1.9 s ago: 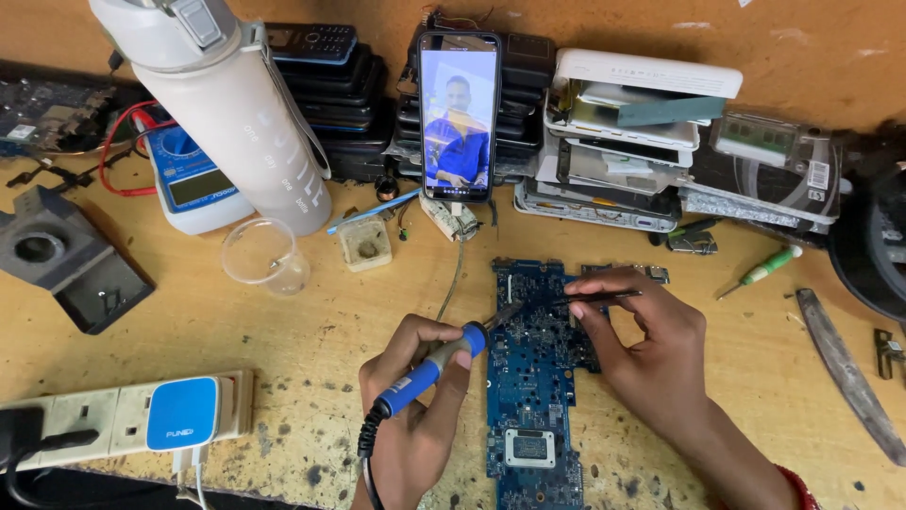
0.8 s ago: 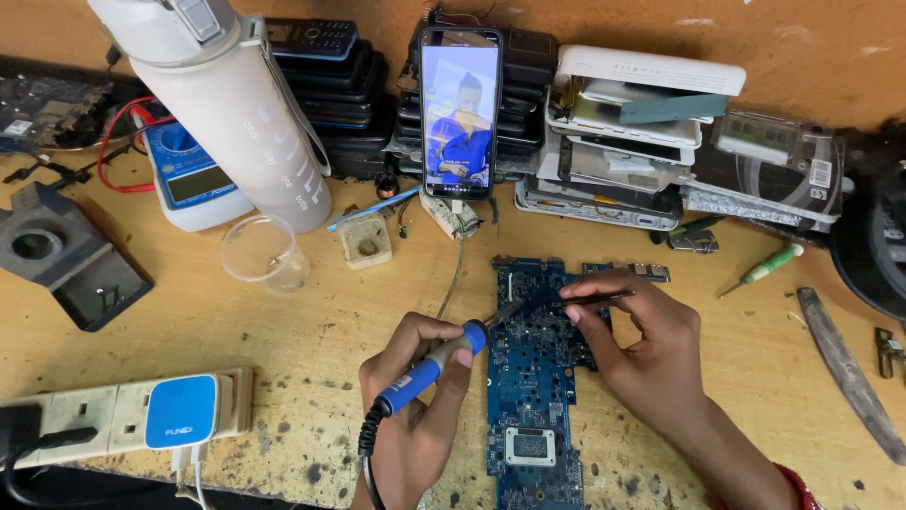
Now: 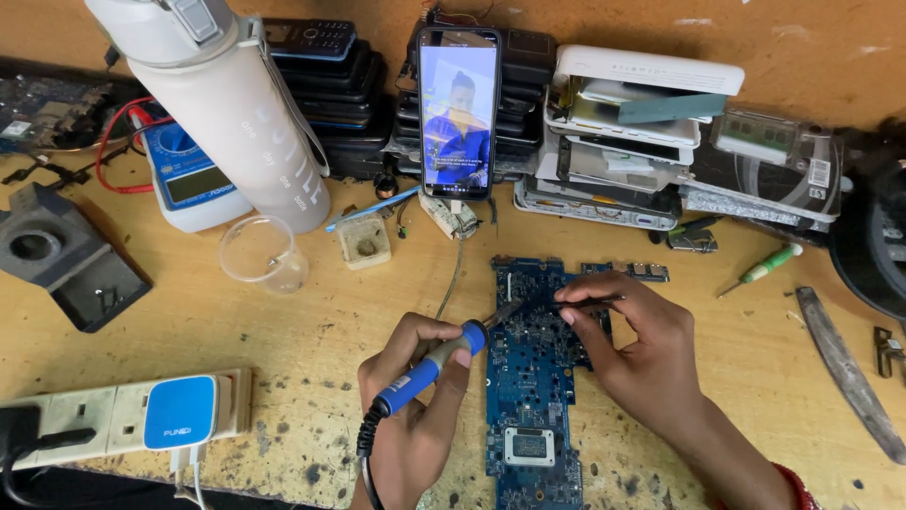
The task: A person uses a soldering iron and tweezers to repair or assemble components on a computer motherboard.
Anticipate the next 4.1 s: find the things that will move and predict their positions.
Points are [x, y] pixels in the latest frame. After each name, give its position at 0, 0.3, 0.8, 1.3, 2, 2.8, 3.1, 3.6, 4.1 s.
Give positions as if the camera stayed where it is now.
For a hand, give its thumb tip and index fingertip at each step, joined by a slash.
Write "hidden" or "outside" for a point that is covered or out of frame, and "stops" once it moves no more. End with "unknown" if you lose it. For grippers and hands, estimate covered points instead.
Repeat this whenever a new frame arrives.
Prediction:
black tweezers: [572, 303] [571, 304] [576, 299] [579, 294] [586, 286] [590, 281] stops
right hand: [567, 310]/[564, 297] [565, 310]/[564, 298] [569, 306]/[566, 295] [571, 302]/[570, 291] [576, 296]/[578, 283] [578, 292]/[581, 282] stops

